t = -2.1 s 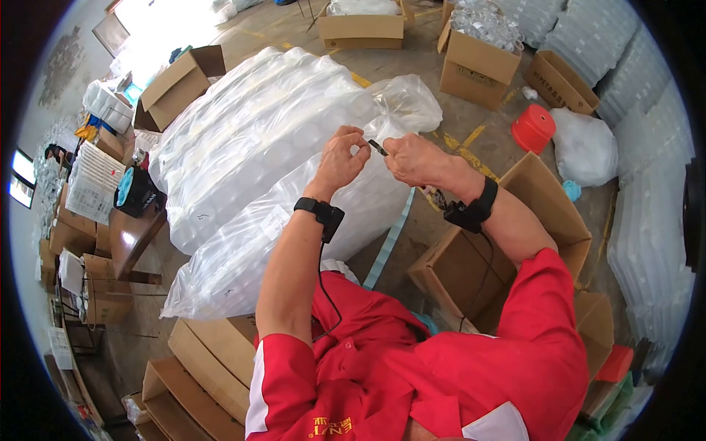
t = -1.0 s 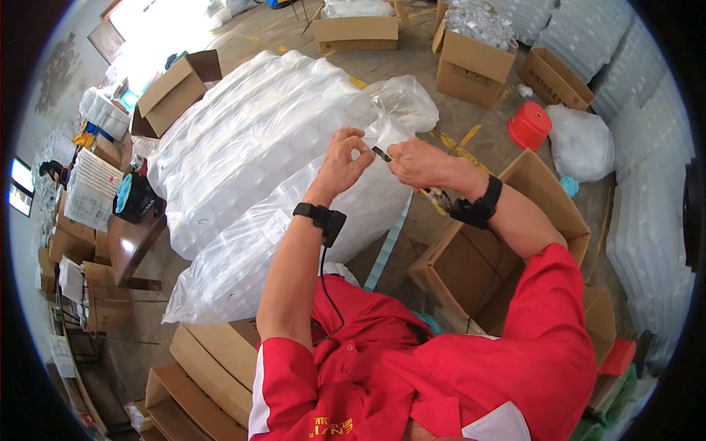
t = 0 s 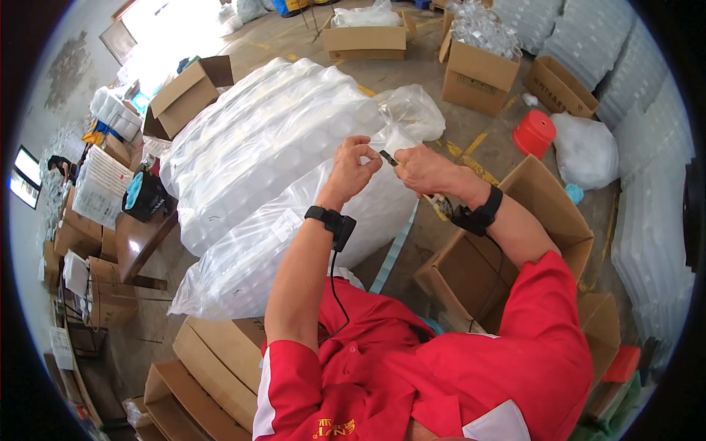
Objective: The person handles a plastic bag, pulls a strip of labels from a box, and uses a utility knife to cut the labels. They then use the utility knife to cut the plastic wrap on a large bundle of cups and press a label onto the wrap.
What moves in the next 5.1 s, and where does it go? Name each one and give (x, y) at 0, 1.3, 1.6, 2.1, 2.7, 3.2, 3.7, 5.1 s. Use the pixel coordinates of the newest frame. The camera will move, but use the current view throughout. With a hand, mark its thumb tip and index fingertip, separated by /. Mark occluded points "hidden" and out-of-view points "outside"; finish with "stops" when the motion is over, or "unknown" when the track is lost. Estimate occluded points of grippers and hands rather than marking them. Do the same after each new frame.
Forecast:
yellow utility knife: (415, 181) (419, 182) (413, 185) (419, 190) (393, 156) (397, 153) (394, 154) (386, 154)
left hand: (378, 163)/(375, 161) (379, 167)/(376, 165) (376, 161)/(373, 160) (371, 158)/(369, 159) (367, 158)/(367, 161) (358, 154)/(361, 152) (356, 154)/(360, 153) (350, 163)/(351, 163)
right hand: (403, 176)/(415, 183) (405, 170)/(410, 176) (398, 174)/(405, 180) (407, 179)/(414, 185) (376, 159)/(374, 150) (379, 154)/(377, 146) (378, 152)/(376, 145) (370, 154)/(363, 146)

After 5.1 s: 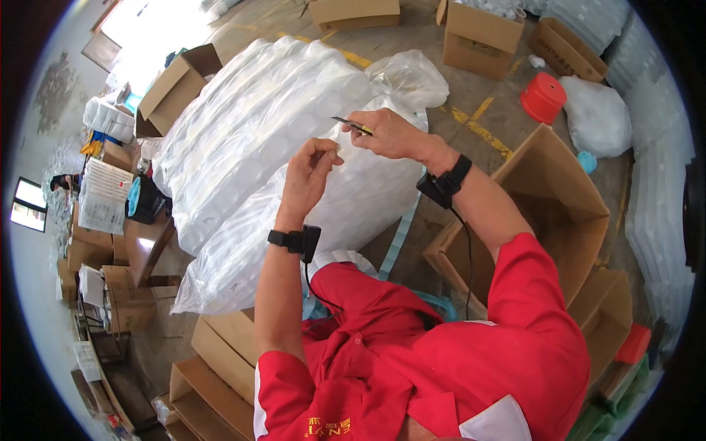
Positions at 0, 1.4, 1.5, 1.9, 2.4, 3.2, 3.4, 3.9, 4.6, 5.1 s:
yellow utility knife: (377, 137) (382, 143) (382, 143) (369, 148) (224, 283) (209, 282) (213, 280) (218, 281) (225, 283) (228, 261)
plastic-wrapped bundle of cups: (309, 209) (305, 216) (303, 215) (307, 214) (314, 202) (306, 200) (308, 199) (309, 201) (317, 192) (317, 193)
left hand: (335, 153)/(337, 151) (218, 305)/(198, 298) (222, 303)/(200, 297) (183, 299)/(165, 304) (189, 308)/(191, 308) (180, 315)/(187, 314) (181, 316)/(186, 315) (196, 316)/(182, 312) (199, 286)/(190, 283) (198, 290)/(194, 288)
right hand: (358, 139)/(350, 130) (350, 126)/(353, 115) (354, 128)/(355, 117) (333, 131)/(336, 114) (211, 295)/(204, 279) (200, 288)/(205, 280) (199, 288)/(203, 280) (196, 283)/(198, 281) (218, 291)/(211, 282) (209, 265)/(217, 260)

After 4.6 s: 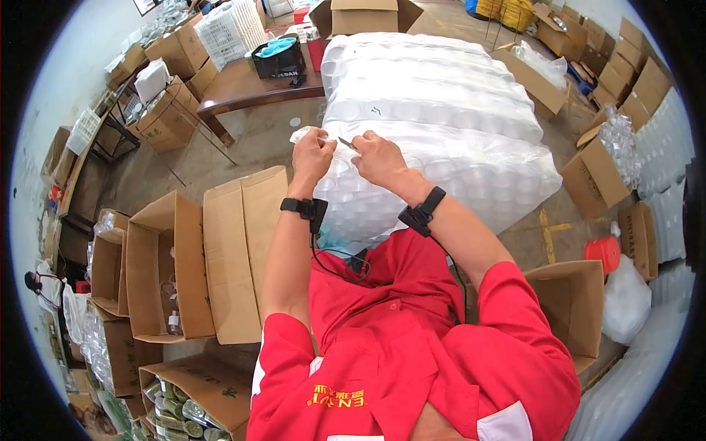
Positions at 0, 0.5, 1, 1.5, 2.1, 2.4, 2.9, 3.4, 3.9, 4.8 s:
yellow utility knife: (371, 160) (391, 148) (454, 155) (590, 198) (659, 300) (526, 253) (413, 216) (416, 207) (400, 274) (383, 152)
plastic-wrapped bundle of cups: (436, 176) (437, 176) (425, 180) (422, 182) (423, 180) (426, 179) (426, 179) (426, 179) (431, 181) (431, 173)
clear tape strip: hidden hidden (422, 133) (578, 168) (581, 259) (570, 322) (399, 238) (334, 178) hidden hidden
left hand: (333, 143)/(323, 134) (330, 143)/(324, 141) (327, 144)/(322, 141) (324, 143)/(320, 140) (326, 144)/(318, 133) (433, 217)/(427, 173) (400, 223)/(399, 199) (326, 179)/(331, 167) (329, 162)/(325, 142) (313, 162)/(321, 131)
right hand: (357, 160)/(357, 149) (372, 135)/(379, 140) (449, 128)/(447, 131) (599, 175)/(600, 175) (671, 279)/(668, 281) (514, 234)/(513, 235) (392, 210)/(390, 209) (395, 195)/(391, 194) (388, 273)/(380, 271) (356, 154)/(363, 147)

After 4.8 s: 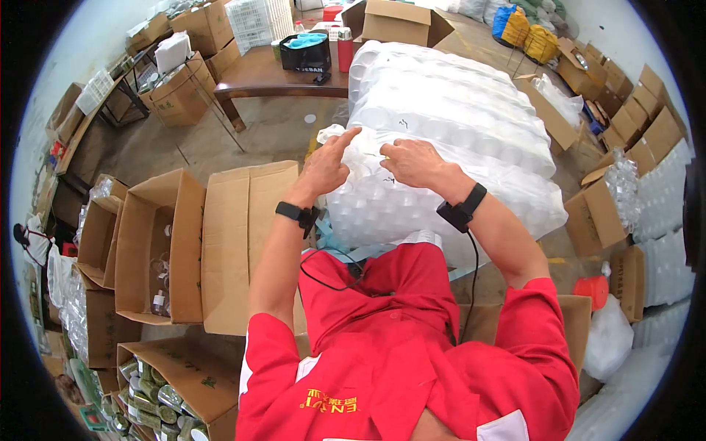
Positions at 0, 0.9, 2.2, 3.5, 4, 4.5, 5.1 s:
yellow utility knife: (410, 166) (400, 164) (396, 164) (414, 168) (406, 164) (396, 148) (437, 135)
left hand: (339, 165)/(352, 134) (341, 146)/(356, 136) (344, 149)/(354, 130) (342, 141)/(351, 125) (352, 146)/(350, 119) (346, 140)/(346, 112) (372, 169)/(379, 155)
right hand: (384, 165)/(392, 158) (380, 164)/(389, 159) (385, 162)/(385, 160) (402, 163)/(401, 158) (395, 161)/(394, 155) (378, 148)/(389, 137) (424, 131)/(426, 124)

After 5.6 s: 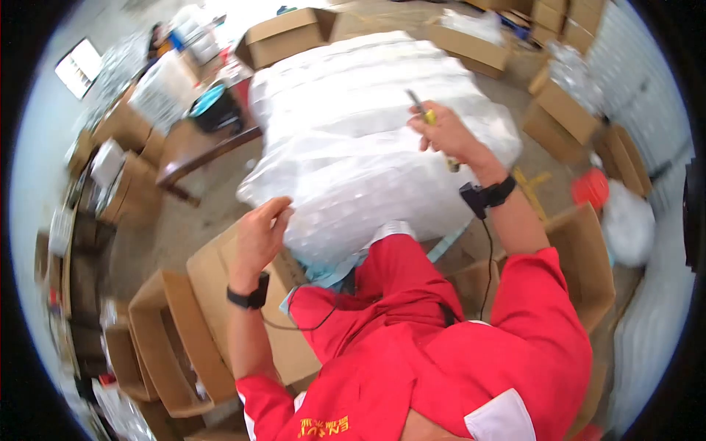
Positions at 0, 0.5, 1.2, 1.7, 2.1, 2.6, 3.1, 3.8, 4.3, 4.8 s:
yellow utility knife: (434, 127) (513, 190) (481, 195) (479, 187) (477, 191) (476, 188) (461, 174) (435, 185) (459, 168) (458, 155)
plastic-wrapped bundle of cups: (375, 182) (375, 182) (375, 182) (375, 182) (375, 182) (386, 173) (389, 169) (388, 175) stops
left hand: (288, 212)/(289, 202) (441, 168)/(437, 153) (447, 196)/(449, 171) (396, 171)/(390, 143) (389, 171)/(382, 145) (401, 161)/(406, 142) (408, 167)/(410, 144) (406, 159)/(404, 145) (408, 162)/(406, 142) (407, 166)/(405, 143)
right hand: (410, 125)/(410, 116) (498, 184)/(495, 176) (467, 195)/(462, 192) (464, 186)/(458, 182) (462, 191)/(456, 186) (460, 186)/(455, 181) (447, 173)/(444, 166) (417, 184)/(414, 174) (442, 166)/(446, 162) (431, 163)/(436, 156)

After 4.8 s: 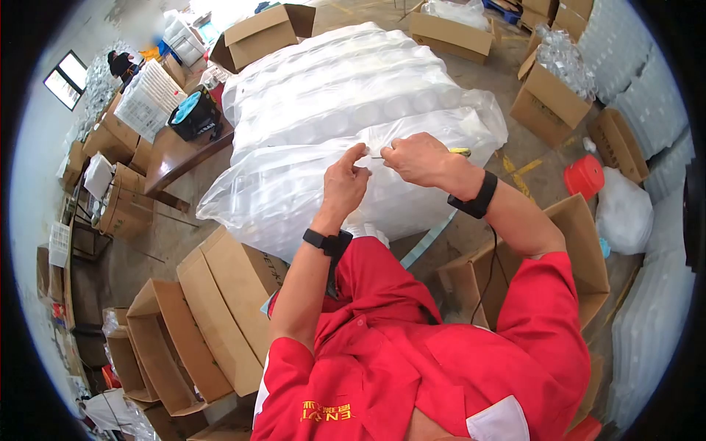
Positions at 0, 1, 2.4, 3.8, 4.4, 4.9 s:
yellow utility knife: (419, 155) (431, 152) (496, 177) (454, 164) (477, 176) (476, 234)
clear tape strip with white label: hidden hidden (445, 218) (296, 295) (402, 225) (393, 245)
left hand: (363, 170)/(362, 145) (363, 171)/(355, 139) (475, 180)/(472, 156) (235, 308)/(227, 284) (438, 174)/(432, 147) (471, 149)/(457, 119)
right hand: (389, 166)/(395, 157) (407, 163)/(410, 161) (486, 161)/(480, 156) (438, 156)/(437, 147) (462, 168)/(460, 159) (478, 203)/(467, 200)

